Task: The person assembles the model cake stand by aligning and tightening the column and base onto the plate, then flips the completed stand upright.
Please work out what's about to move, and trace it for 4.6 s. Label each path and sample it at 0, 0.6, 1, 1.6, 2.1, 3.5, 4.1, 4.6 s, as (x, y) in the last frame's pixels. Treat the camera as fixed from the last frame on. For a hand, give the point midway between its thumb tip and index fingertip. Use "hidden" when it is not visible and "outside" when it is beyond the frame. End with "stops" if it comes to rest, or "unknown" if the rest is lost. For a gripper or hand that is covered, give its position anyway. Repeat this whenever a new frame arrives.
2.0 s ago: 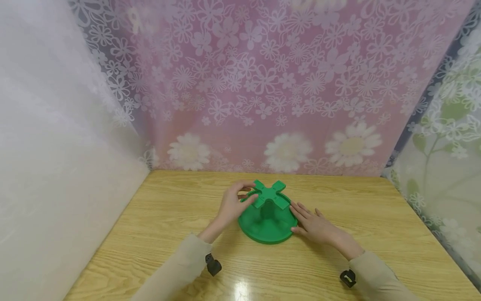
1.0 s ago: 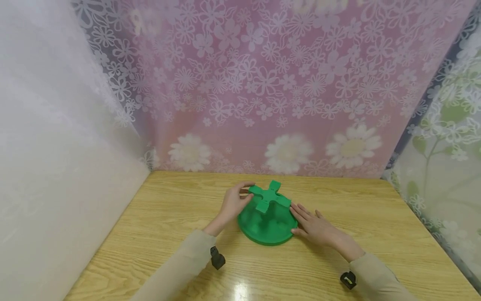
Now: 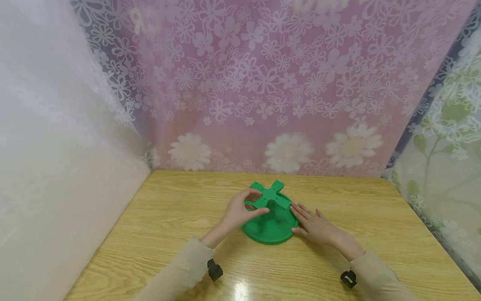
left hand: (269, 202) (263, 196) (260, 188) (265, 195) (262, 197) (254, 185) (242, 192) (238, 198)

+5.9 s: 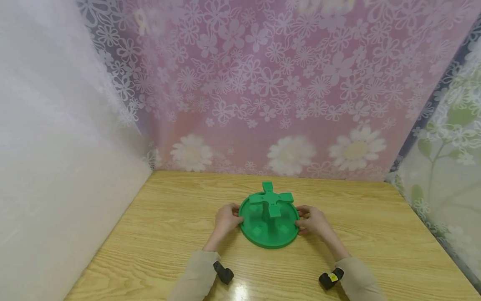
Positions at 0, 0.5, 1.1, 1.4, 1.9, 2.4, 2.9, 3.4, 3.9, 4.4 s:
green cross-shaped stand base: (271, 198) (275, 198) (277, 190) (275, 185) (271, 175) (266, 167) (268, 159) (272, 159) (271, 195) (270, 234)
round green plate: (269, 222) (270, 222) (272, 217) (270, 213) (270, 208) (270, 203) (271, 198) (273, 187) (273, 192) (274, 200)
left hand: (247, 213) (248, 210) (249, 205) (247, 201) (245, 196) (243, 193) (243, 188) (247, 190) stops
right hand: (299, 217) (301, 215) (303, 210) (302, 208) (305, 196) (304, 194) (308, 192) (312, 189) (311, 188) (309, 195)

